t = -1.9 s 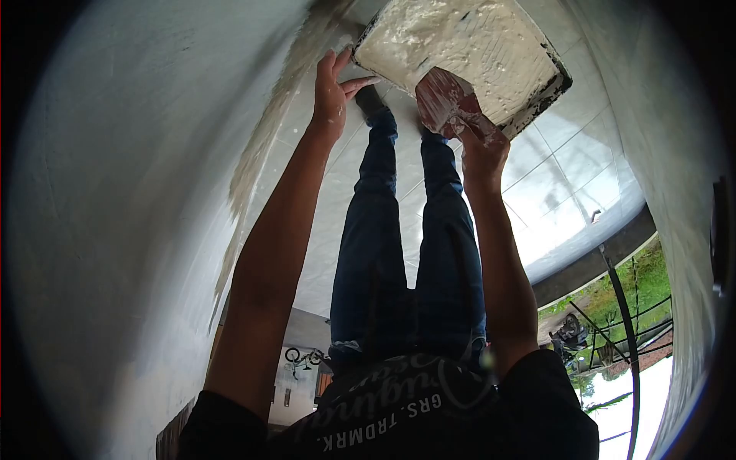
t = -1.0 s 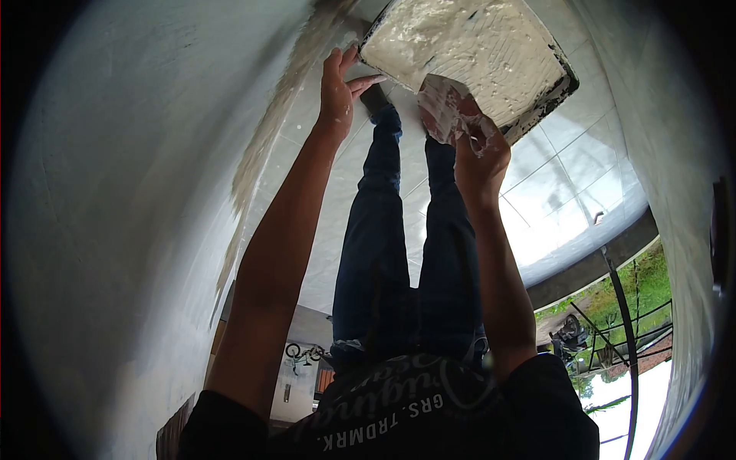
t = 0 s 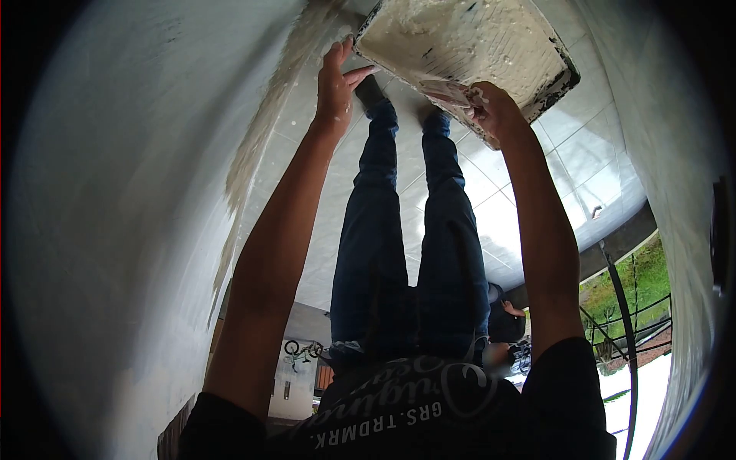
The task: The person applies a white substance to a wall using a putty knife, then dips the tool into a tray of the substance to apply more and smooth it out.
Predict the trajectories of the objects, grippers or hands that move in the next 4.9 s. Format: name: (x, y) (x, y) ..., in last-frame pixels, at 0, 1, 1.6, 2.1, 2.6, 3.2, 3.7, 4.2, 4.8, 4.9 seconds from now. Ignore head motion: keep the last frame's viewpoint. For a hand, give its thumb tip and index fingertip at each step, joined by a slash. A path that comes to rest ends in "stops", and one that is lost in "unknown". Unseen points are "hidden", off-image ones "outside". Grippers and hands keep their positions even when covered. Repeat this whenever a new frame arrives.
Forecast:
red putty knife coated in white putty: (452, 95) (429, 77) (420, 53) (411, 44) (403, 36) (432, 46) (424, 34) (411, 36) (432, 22) (427, 15)
right hand: (467, 89)/(463, 89) (443, 64)/(440, 70) (433, 44)/(427, 44) (417, 30)/(402, 26) (409, 23)/(391, 23) (453, 41)/(441, 32) (436, 39)/(438, 35) (420, 44)/(422, 37) (443, 33)/(443, 22) (439, 26)/(441, 18)

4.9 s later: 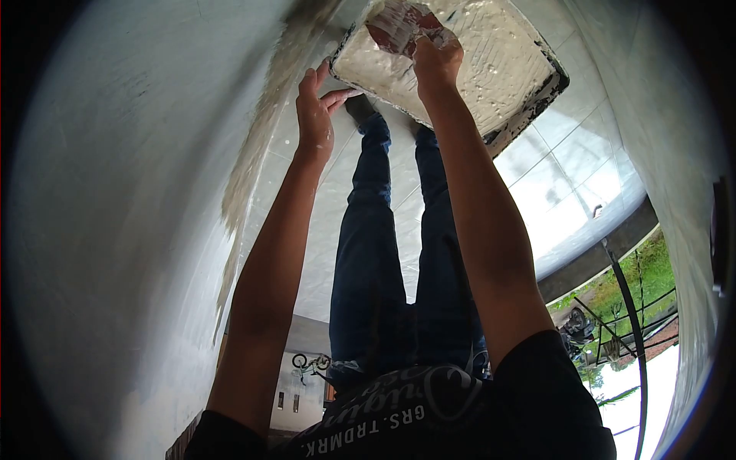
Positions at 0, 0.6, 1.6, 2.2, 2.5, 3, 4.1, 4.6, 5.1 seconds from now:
red putty knife coated in white putty: (407, 29) (414, 53) hidden hidden hidden hidden hidden hidden hidden
left hand: (306, 68)/(326, 62) (301, 79)/(301, 67) unknown
right hand: (420, 40)/(422, 31) (438, 68)/(432, 47) unknown

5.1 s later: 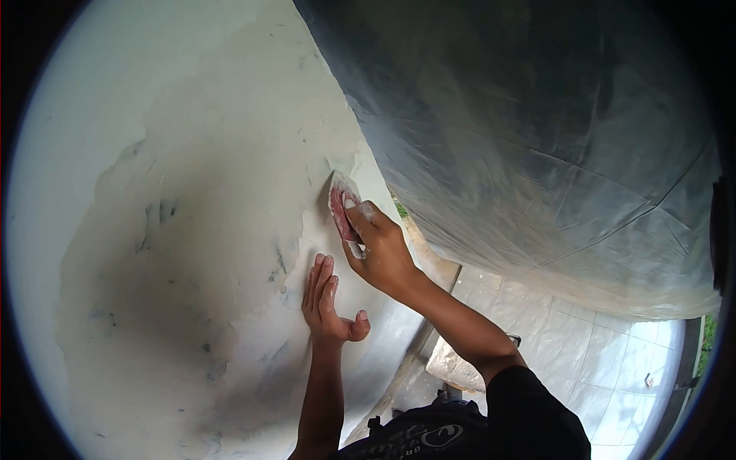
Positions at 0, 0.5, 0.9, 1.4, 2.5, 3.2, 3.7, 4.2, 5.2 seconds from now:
red putty knife coated in white putty: (346, 209) (343, 191) (330, 175) (345, 164) (322, 200) (361, 187) (361, 169) (338, 102) (336, 142)
left hand: (359, 306)/(333, 272) (363, 301)/(341, 267) (363, 298)/(349, 267) (364, 295)/(357, 275) (367, 297)/(362, 281) stops
right hand: (347, 241)/(344, 204) (347, 213)/(346, 182) (334, 204)/(333, 174) (350, 184)/(351, 157) (329, 234)/(325, 196) (352, 214)/(357, 179) (347, 193)/(352, 161) (330, 130)/(332, 94) (336, 159)/(336, 120)

